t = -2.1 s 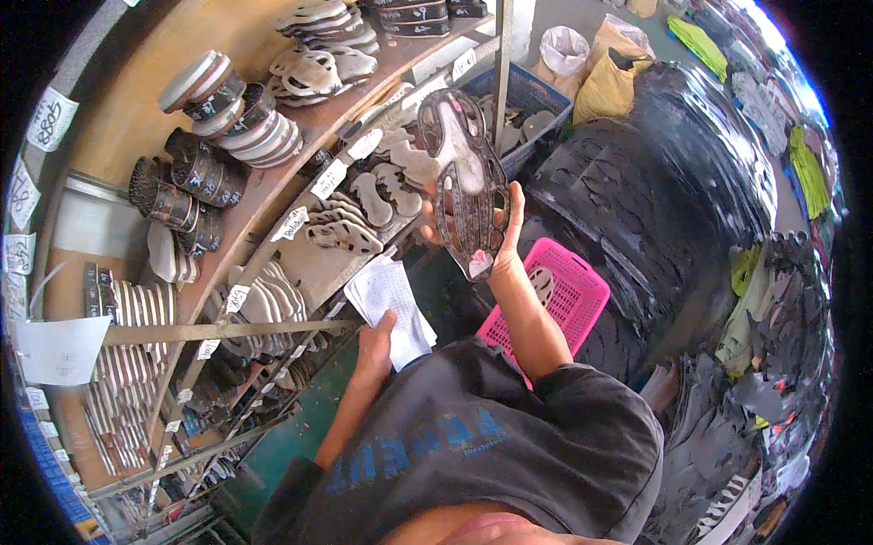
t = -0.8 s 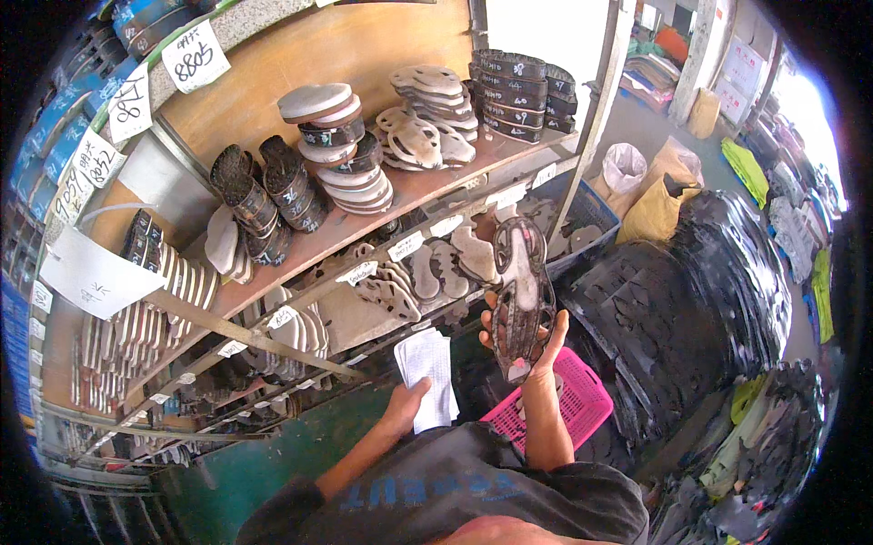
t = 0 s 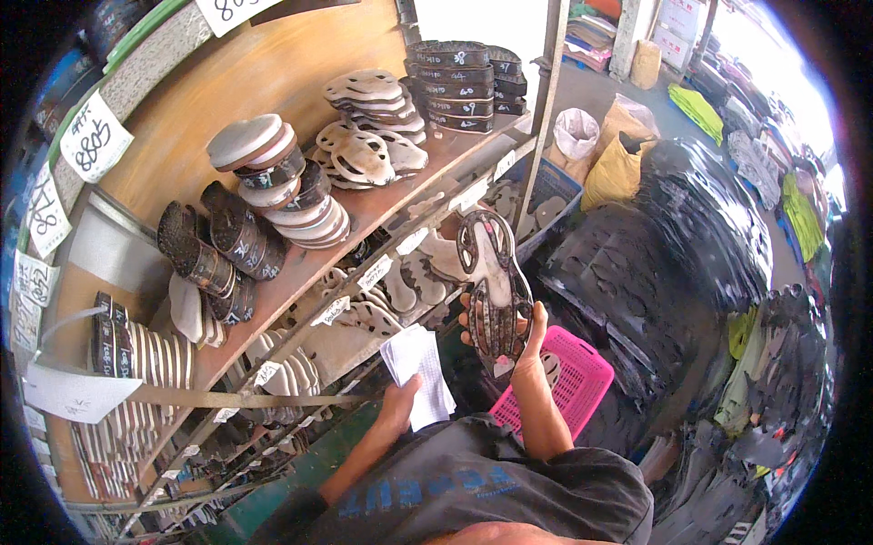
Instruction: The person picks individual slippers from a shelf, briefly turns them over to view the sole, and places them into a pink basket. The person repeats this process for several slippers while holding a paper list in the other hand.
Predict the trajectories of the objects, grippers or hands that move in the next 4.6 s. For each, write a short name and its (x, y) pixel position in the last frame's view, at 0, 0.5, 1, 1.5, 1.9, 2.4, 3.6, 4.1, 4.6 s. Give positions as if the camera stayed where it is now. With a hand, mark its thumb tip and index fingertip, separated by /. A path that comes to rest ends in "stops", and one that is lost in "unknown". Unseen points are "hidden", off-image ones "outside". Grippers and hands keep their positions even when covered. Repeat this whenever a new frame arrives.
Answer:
beige cut-out slipper with pink-marked sole: (494, 289) (488, 289) (492, 296) (499, 309) (502, 314) stops
left hand: (418, 377)/(418, 375) (416, 374)/(417, 372) (416, 377)/(418, 374) (420, 381)/(420, 378) (422, 386)/(421, 390) (422, 385)/(425, 386) (428, 393)/(428, 397) stops
right hand: (547, 301)/(481, 286) (537, 300)/(476, 284) (541, 308)/(479, 292) (547, 319)/(486, 302) (537, 324)/(488, 311) (542, 327)/(486, 313) (552, 334)/(493, 320) (551, 335)/(490, 322) (555, 326)/(491, 314)

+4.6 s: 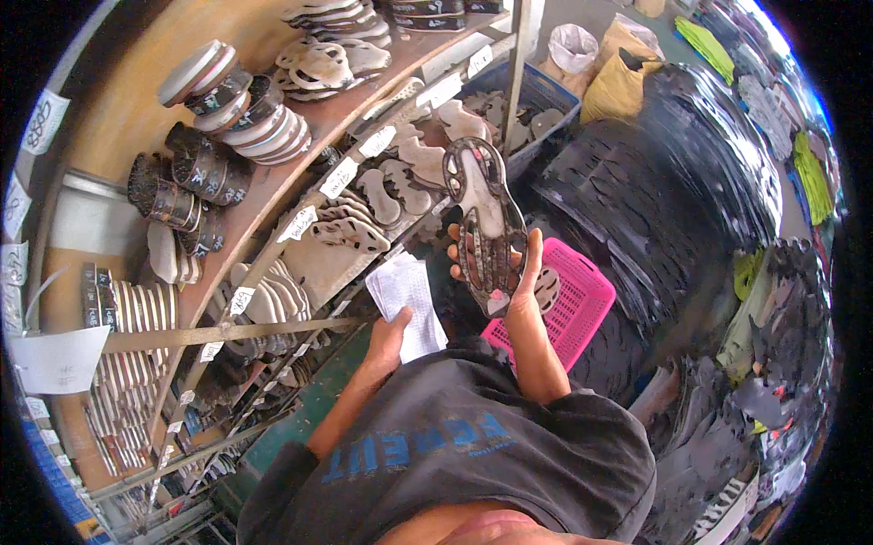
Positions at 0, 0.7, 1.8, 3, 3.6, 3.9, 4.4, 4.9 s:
white paper list: (406, 305) (401, 293) (412, 271) (392, 265) (389, 263) (387, 263) (387, 263) (390, 270)
beige cut-out slipper with pink-marked sole: (486, 222) (408, 48) (310, 55) (288, 12) (291, 21) (297, 46) (306, 55) (324, 57)
left hand: (409, 309)/(411, 306) (399, 296)/(407, 297) (407, 274)/(412, 282) (388, 268)/(392, 275) (384, 266)/(389, 281) (383, 267)/(387, 279) (383, 267)/(388, 274) (384, 272)/(389, 281)
right hand: (543, 230)/(472, 217) (433, 41)/(410, 48) (309, 77)/(326, 49) (271, 20)/outside (282, 37)/(300, 14) (298, 65)/(316, 39) (314, 81)/(320, 54) (304, 38)/(328, 17)

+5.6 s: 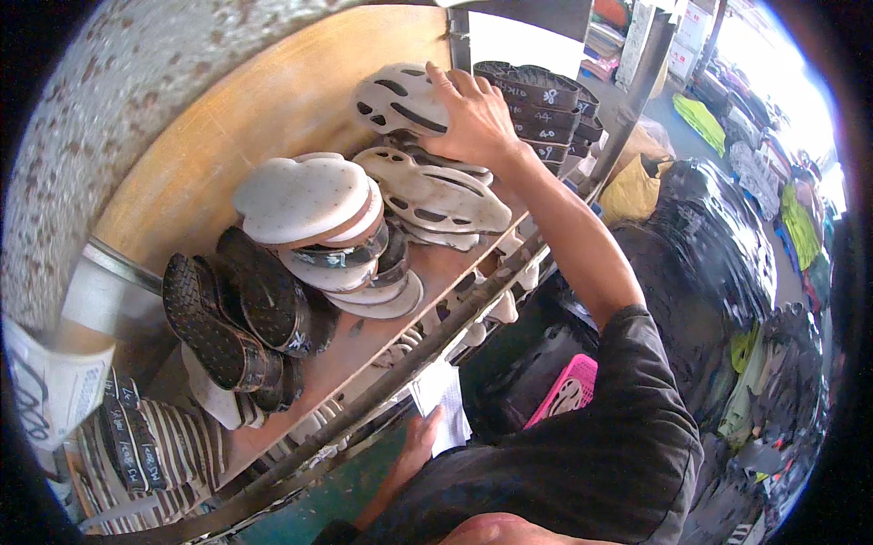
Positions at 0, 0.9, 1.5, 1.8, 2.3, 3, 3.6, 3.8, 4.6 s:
white paper list: (442, 403) (485, 430) (489, 441) (489, 438) (484, 433) (492, 428) (471, 409) (457, 405) (465, 416)
white cut-out slipper with dark sole: (413, 104) (641, 365) (657, 399) (653, 395) (633, 364) (616, 354) (515, 133) (433, 96) (458, 119)
left hand: (440, 409)/(441, 412) (487, 439)/(482, 439) (492, 449)/(489, 445) (492, 449)/(488, 443) (486, 442)/(481, 438) (493, 434)/(485, 438) (470, 417)/(469, 419) (457, 414)/(455, 415) (464, 420)/(461, 424)
right hand: (431, 137)/(432, 66) (581, 381)/(639, 314) (585, 410)/(644, 345) (583, 407)/(641, 343) (599, 396)/(591, 333) (631, 352)/(571, 332) (525, 168)/(524, 124) (442, 123)/(452, 88) (456, 127)/(462, 95)

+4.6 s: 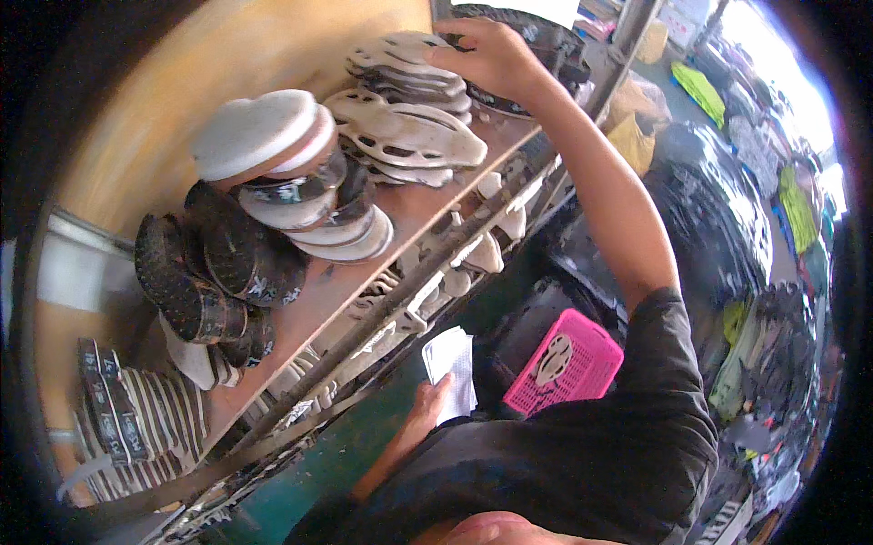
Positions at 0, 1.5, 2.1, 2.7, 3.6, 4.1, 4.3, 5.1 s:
white paper list: (450, 371) (455, 435) (454, 438) (463, 434) (457, 435) stops
beige cut-out slipper with blue-marked sole: (396, 68) (554, 370) (557, 397) (564, 379) stops
left hand: (449, 375)/(447, 379) (461, 435)/(452, 438) (460, 438)/(449, 439) (468, 433)/(458, 437) (463, 435)/(452, 437) stops
right hand: (427, 62)/(435, 33) (556, 361)/(564, 357) (580, 395)/(560, 375) (563, 370)/(579, 368) (536, 403)/(540, 403) (540, 390)/(554, 387) (539, 384)/(553, 381) (534, 373)/(543, 370)

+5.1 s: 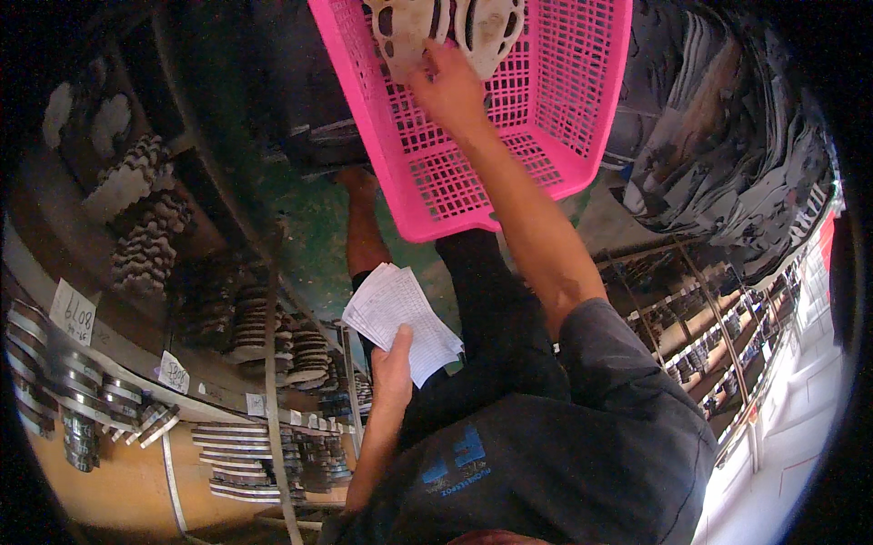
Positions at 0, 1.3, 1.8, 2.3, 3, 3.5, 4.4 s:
white paper list: (401, 322) (377, 326) (388, 320) (386, 319) (376, 328) (416, 307) (334, 399)
beige cut-out slipper: (409, 27) (410, 16) (406, 18) (408, 18) (438, 20) (423, 6) (406, 6)
pink plastic basket: (475, 95) (475, 95) (475, 95) (475, 95) (475, 95) (475, 95) (509, 82)
left hand: (404, 328)/(402, 316) (378, 333)/(378, 322) (391, 330)/(386, 315) (389, 331)/(384, 313) (382, 334)/(379, 323) (420, 317)/(413, 305) (346, 427)/(349, 384)
right hand: (414, 70)/(429, 42) (415, 55)/(447, 35) (407, 73)/(445, 49) (417, 99)/(446, 72) (432, 67)/(493, 26) (442, 71)/(491, 27) (493, 169)/(493, 165)

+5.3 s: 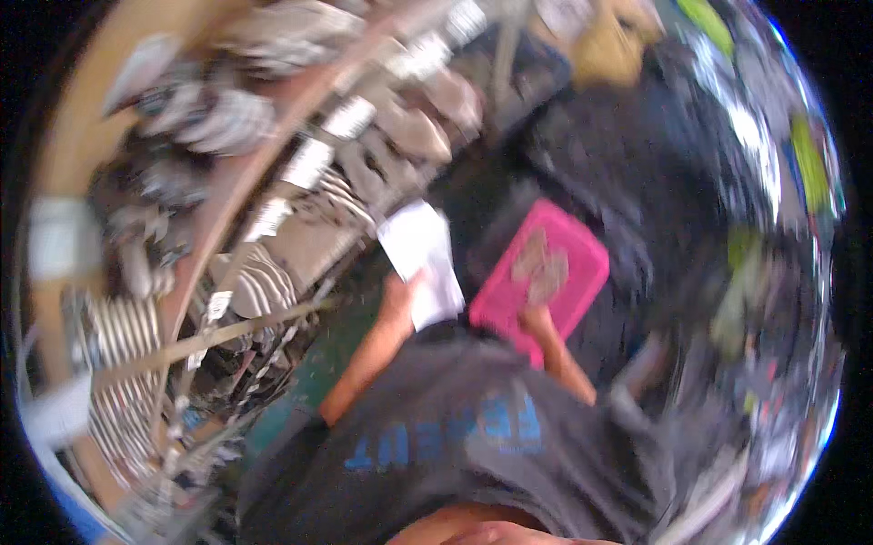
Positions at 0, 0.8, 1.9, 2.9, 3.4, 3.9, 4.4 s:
white paper list: (421, 259) (413, 254) (431, 256) (423, 262) (426, 261) (421, 263) (439, 254)
left hand: (423, 272)/(426, 274) (418, 255)/(415, 250) (428, 259)/(431, 274) (426, 263)/(424, 260) (428, 264)/(428, 262) (424, 270)/(423, 271) (439, 254)/(440, 269)
right hand: (521, 323)/(522, 324) (507, 327)/(504, 329) (517, 316)/(518, 319) (500, 351)/(506, 338) (508, 343)/(514, 331) (506, 353)/(508, 343) (520, 250)/(524, 237)

